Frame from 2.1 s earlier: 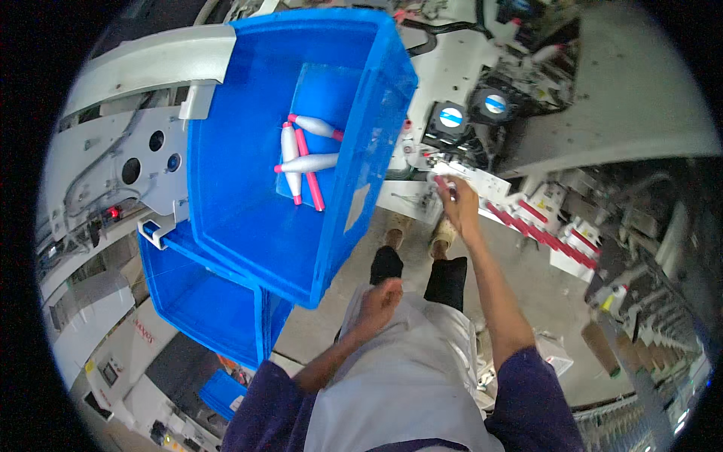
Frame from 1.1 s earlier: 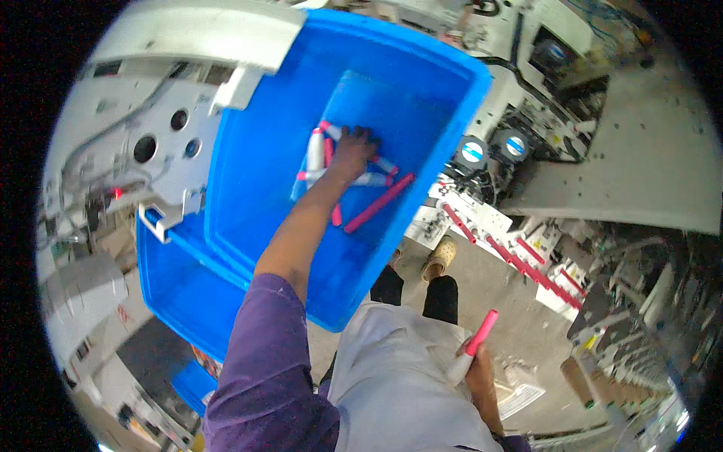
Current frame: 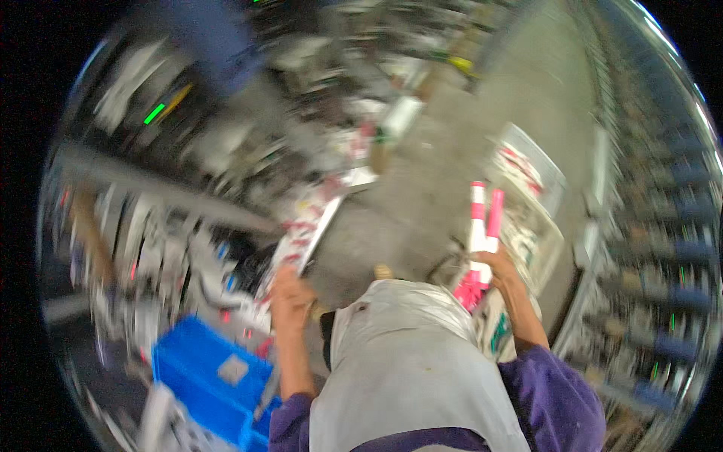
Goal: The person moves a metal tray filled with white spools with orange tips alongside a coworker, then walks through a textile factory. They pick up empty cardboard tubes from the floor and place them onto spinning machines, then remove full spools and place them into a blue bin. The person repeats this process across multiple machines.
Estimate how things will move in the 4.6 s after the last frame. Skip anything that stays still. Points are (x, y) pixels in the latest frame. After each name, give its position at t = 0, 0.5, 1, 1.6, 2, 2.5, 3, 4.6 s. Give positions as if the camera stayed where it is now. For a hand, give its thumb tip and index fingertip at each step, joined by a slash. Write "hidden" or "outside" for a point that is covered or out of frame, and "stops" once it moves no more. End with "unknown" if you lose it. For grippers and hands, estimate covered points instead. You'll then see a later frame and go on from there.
pink bobbin with a little white yarn: (493, 232) (549, 206) hidden hidden hidden hidden hidden hidden
pink bobbin wound with white yarn: (477, 226) (550, 191) hidden hidden hidden hidden hidden hidden
left hand: (298, 272)/(306, 274) (370, 212)/(371, 211) (468, 108)/(467, 109) (510, 68)/(505, 72) (526, 64)/(520, 69) (552, 52)/(550, 52) (567, 24)/(565, 24) outside
right hand: (471, 257)/(470, 245) (552, 204)/(549, 215) (482, 250)/(480, 250) (522, 154)/(521, 158) (535, 151)/(532, 155) (573, 55)/(572, 55) (585, 77)/(585, 78) outside

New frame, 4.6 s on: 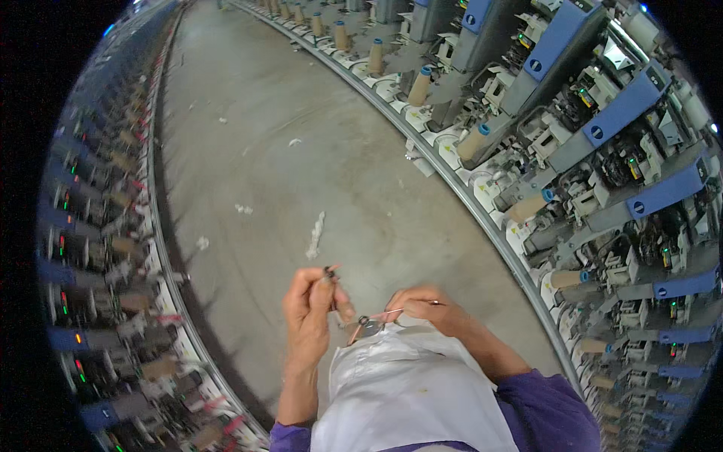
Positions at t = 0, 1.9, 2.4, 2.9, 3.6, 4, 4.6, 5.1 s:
cardboard cone with blue tip: hidden outside (374, 45) (376, 11) (410, 17) (380, 5) hidden hidden
cardboard cone with blue tip: hidden hidden hidden outside (367, 63) (376, 60) stops
left hand: (321, 285)/(331, 286) outside (354, 16)/(354, 19) (369, 11)/(381, 20) (402, 19)/(412, 18) (373, 9)/(387, 14) outside outside
right hand: (406, 314)/(395, 319) outside (375, 56)/(384, 52) (368, 5)/(392, 14) (382, 74)/(378, 83) (399, 88)/(396, 95) (396, 0)/(400, 5) outside

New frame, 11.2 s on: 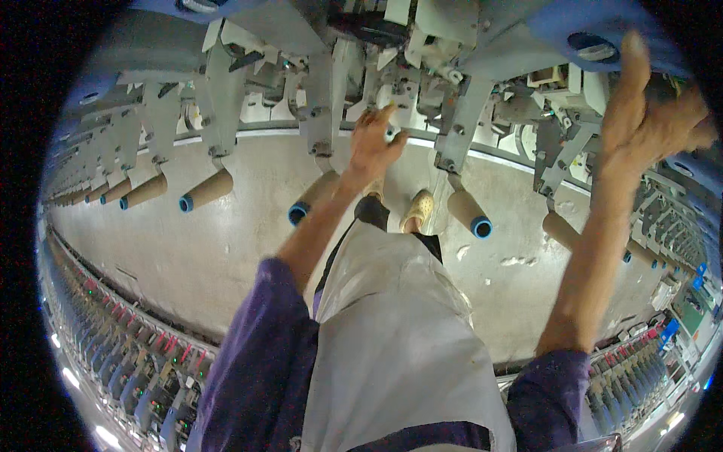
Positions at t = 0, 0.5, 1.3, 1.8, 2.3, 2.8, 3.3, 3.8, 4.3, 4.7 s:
left hand: (401, 134)/(392, 107) (410, 128)/(406, 114) (397, 121)/(404, 116) (445, 239)/(447, 241) (448, 249)/(446, 245) (562, 285)/(569, 281) (528, 323)/(529, 309) (554, 415)/(556, 412) (521, 425)/(538, 429) (531, 419)/(531, 423)

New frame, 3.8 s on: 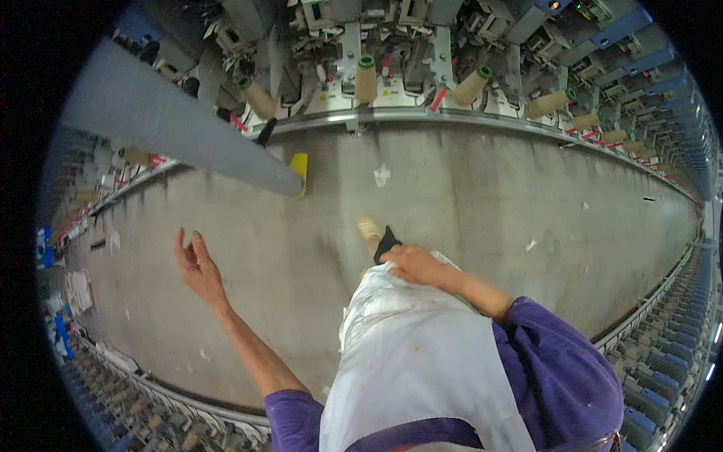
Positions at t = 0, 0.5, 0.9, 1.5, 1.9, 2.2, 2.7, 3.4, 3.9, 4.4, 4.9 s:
cardboard cone with green tip: (258, 98) (258, 98) (258, 98) (257, 86) (237, 96) (193, 117) (224, 26) (161, 57) (145, 42) outside hidden
cardboard cone with green tip: hidden hidden hidden hidden (245, 58) (228, 46) (285, 130) (183, 40) stops
left hand: (196, 237)/(188, 231) (252, 126)/(187, 128) (226, 144)/(213, 124) (260, 84)/(263, 73) (219, 112)/(230, 86) (174, 122)/(219, 89) (217, 39)/(225, 23) (165, 58)/(172, 40) (125, 57)/(161, 28) (189, 7)/outside unknown
right hand: (394, 271)/(385, 262) (227, 216)/(219, 210) (151, 151)/(150, 122) (237, 158)/(236, 143) (226, 68)/(263, 54) (230, 17)/(258, 8) (307, 118)/(295, 131) (194, 13)/(188, 20) (177, 41)/(181, 46) outside unknown

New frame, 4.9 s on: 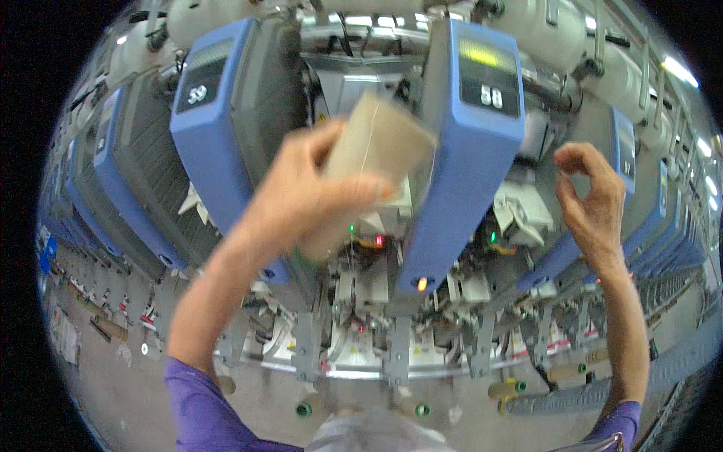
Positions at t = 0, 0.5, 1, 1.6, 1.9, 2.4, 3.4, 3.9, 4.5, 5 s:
cardboard cone with green tip: (364, 164) outside outside outside (378, 2) hidden hidden hidden hidden hidden
cardboard cone with green tip: (565, 371) (565, 371) (565, 371) (565, 371) (565, 371) (565, 371) (566, 367) (565, 367) (566, 371) (592, 348)
left hand: (386, 193)/(377, 141) (374, 21)/outside (390, 1)/outside outside (403, 202)/(398, 190) (392, 271)/(389, 265) (567, 381)/(573, 371) (563, 350)/(557, 350) (567, 365)/(563, 359) (590, 357)/(587, 343)
right hand: (559, 174)/(557, 151) outside outside outside outside (480, 424)/(480, 411) (589, 382)/(591, 372) (626, 269)/(629, 268) (627, 269)/(623, 273) (597, 332)/(592, 330)

